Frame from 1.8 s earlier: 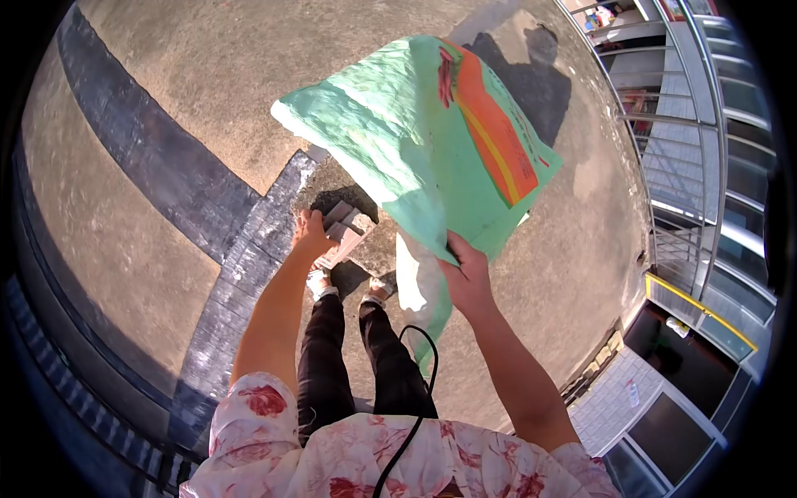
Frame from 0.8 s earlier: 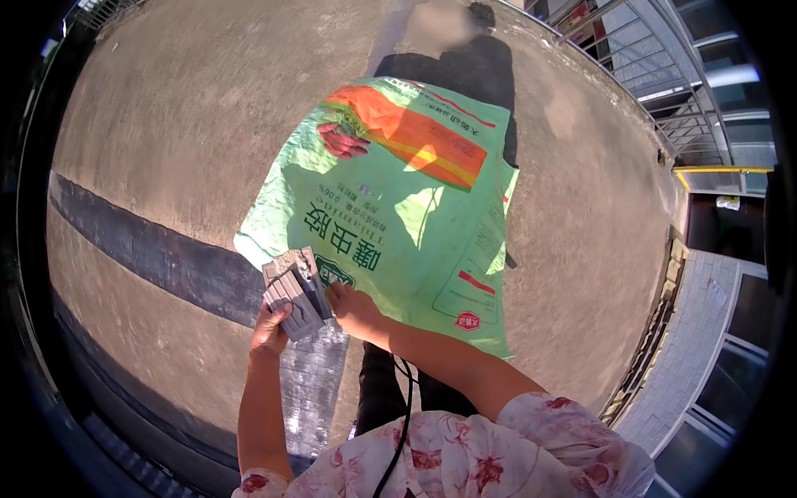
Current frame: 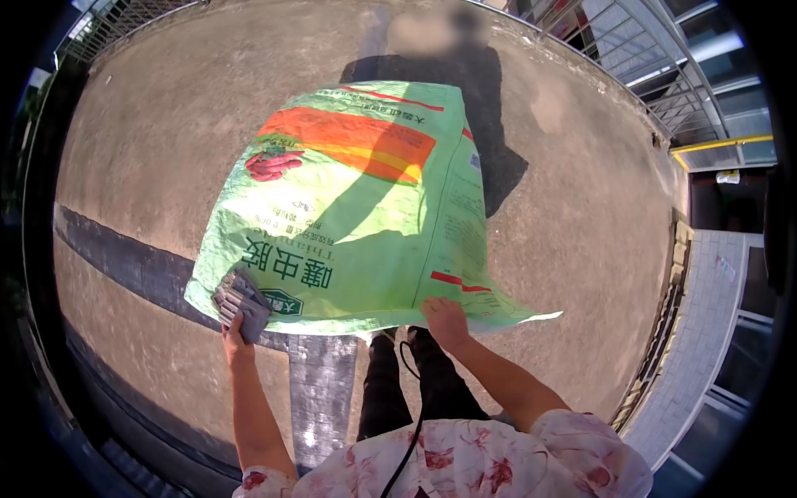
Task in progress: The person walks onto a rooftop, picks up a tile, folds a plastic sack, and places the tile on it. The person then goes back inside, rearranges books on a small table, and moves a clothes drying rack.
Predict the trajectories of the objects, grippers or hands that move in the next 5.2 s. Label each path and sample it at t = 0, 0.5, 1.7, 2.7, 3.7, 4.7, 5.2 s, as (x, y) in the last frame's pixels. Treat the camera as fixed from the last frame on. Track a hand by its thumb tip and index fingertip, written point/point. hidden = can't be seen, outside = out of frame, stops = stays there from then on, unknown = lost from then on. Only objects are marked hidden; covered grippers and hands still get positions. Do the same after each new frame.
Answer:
green plastic sack: (355, 212) (388, 222) (370, 227) (380, 205) stops
grey ridged tile: (243, 305) (277, 319) (277, 321) (387, 266) (387, 263) (387, 263) hidden
left hand: (240, 314)/(232, 304) (275, 327)/(267, 320) (275, 330)/(267, 321) (387, 274)/(380, 261) (287, 363)/(285, 357) (500, 392)/(498, 385) (574, 263)/(574, 266)
right hand: (431, 316)/(425, 306) (444, 334)/(441, 332) (426, 360)/(424, 356) (466, 368)/(464, 365) (485, 455)/(484, 452) (566, 427)/(564, 424) (628, 373)/(626, 371)

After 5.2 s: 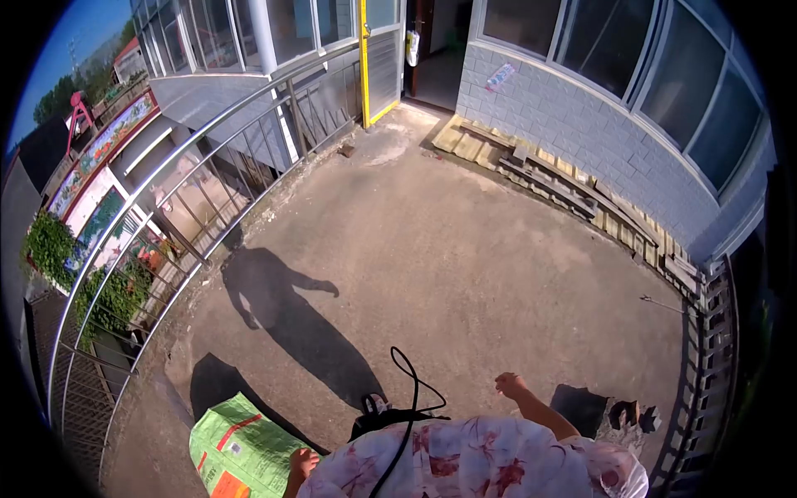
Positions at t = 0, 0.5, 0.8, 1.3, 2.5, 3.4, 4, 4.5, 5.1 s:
left hand: (308, 450)/(311, 450) (314, 298)/(313, 298) (324, 247)/(326, 249) (355, 141)/(355, 144) (388, 71)/(389, 73) (431, 44)/(433, 44) (431, 34)/(432, 35) (421, 33)/(422, 33) (412, 25)/(412, 26)
right hand: (495, 388)/(494, 385) (490, 342)/(488, 344) (473, 200)/(471, 202) (475, 185)/(473, 186) (454, 109)/(454, 110) (464, 65)/(466, 66) (474, 62)/(475, 63) (457, 39)/(457, 40) (441, 31)/(440, 32)

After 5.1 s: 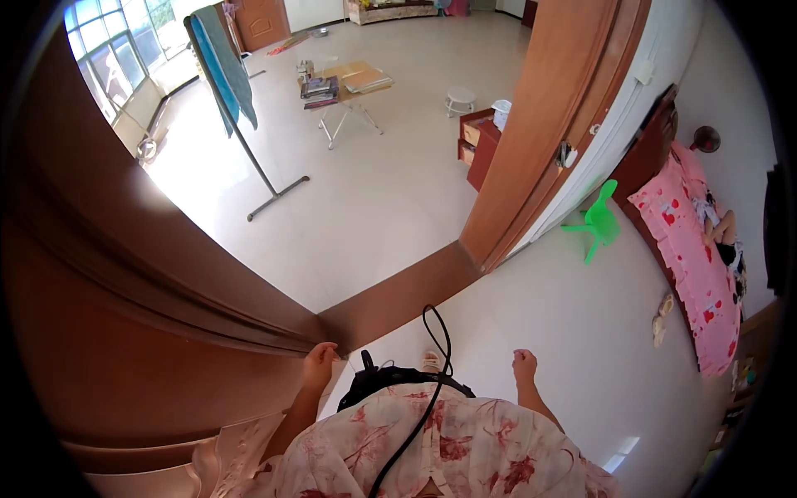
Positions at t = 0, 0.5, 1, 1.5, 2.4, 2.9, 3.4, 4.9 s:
left hand: (330, 348)/(334, 346) (307, 257)/(312, 256) (260, 189)/(263, 189) (222, 186)/(225, 184) (308, 80)/(312, 81) (368, 55)/(372, 56) (365, 49)/(368, 49) (323, 88)/(325, 96)
right hand: (516, 355)/(513, 355) (430, 207)/(428, 209) (395, 174)/(396, 180) (300, 122)/(303, 127) (381, 129)/(380, 133) (423, 96)/(422, 99) (446, 95)/(446, 98) (389, 66)/(391, 68)

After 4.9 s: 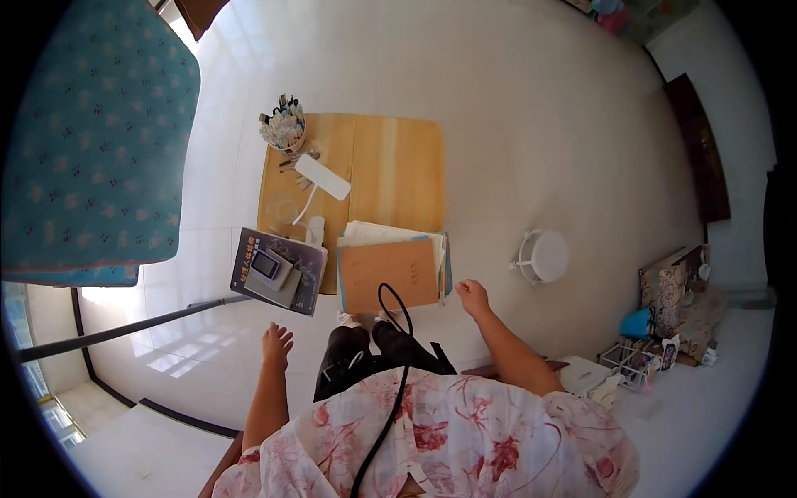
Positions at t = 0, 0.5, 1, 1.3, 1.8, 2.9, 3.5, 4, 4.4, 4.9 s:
small wooden folding table: (355, 199) (355, 199) (360, 191) (364, 187) (367, 183) (373, 182) (369, 193) (367, 209) (361, 206) (361, 195)
left hand: (272, 324)/(278, 325) (301, 305)/(313, 314) (307, 320)/(320, 303) (308, 306)/(323, 294) (321, 295)/(331, 286) (324, 290)/(334, 285) (317, 291)/(326, 287) (313, 294)/(315, 281) (314, 295)/(315, 279) (276, 293)/(281, 289)
right hand: (457, 286)/(459, 287) (456, 232)/(459, 235) (435, 211)/(434, 219) (434, 208)/(432, 218) (436, 209)/(435, 219) (445, 213)/(442, 222) (445, 223)/(442, 232) (447, 244)/(445, 249) (450, 243)/(447, 247) (469, 310)/(466, 310)

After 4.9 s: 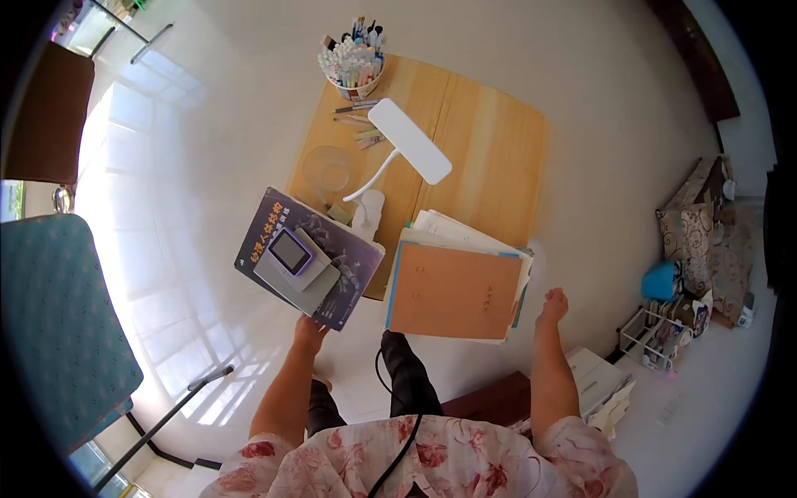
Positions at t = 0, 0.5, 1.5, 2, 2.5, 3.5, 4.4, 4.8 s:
stack of books with purple cover: (309, 259) (310, 259) (346, 268) (324, 249) stops
stack of papers with tan notebook: (456, 288) (456, 286) (506, 256) (504, 249) (504, 249) hidden hidden hidden
metal clothes drying rack: (52, 237) (52, 237) (52, 237) (52, 237) (52, 237) (52, 237) (29, 301) hidden
left hand: (312, 310)/(317, 303) (244, 253)/(263, 243) (273, 284)/(298, 272) (273, 282)/(292, 279) (173, 362)/(187, 360) (89, 447)/(94, 454) (75, 430)/(77, 432) (74, 429)/(75, 432)
right hand: (555, 290)/(549, 291) (504, 315)/(493, 303) (552, 266)/(541, 252) (557, 296)/(534, 291) (352, 397)/(357, 398) (111, 307)/(118, 305) (97, 292)/(103, 291) (89, 293)/(94, 291)

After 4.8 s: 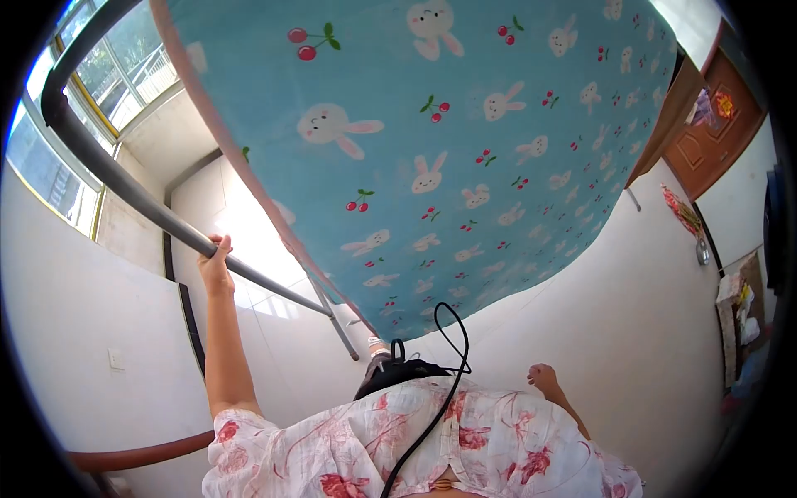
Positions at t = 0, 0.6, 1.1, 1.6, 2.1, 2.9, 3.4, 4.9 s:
metal clothes drying rack: (461, 149) (471, 161) (594, 76) (594, 76) (594, 76) (594, 76) (594, 76) (656, 137)
left hand: (227, 238)/(219, 239) (238, 297)/(233, 296) (337, 324)/(335, 328) (618, 247)/(618, 247) (677, 237)/(677, 238) (696, 202)/(695, 203) (700, 166)/(698, 166) (660, 112)/(660, 110)
right hand: (529, 372)/(527, 373) (532, 401)/(530, 399) (550, 384)/(547, 384) (637, 329)/(633, 328) (635, 382)/(632, 382) (697, 296)/(695, 298) (698, 279)/(698, 280) (668, 122)/(667, 123)

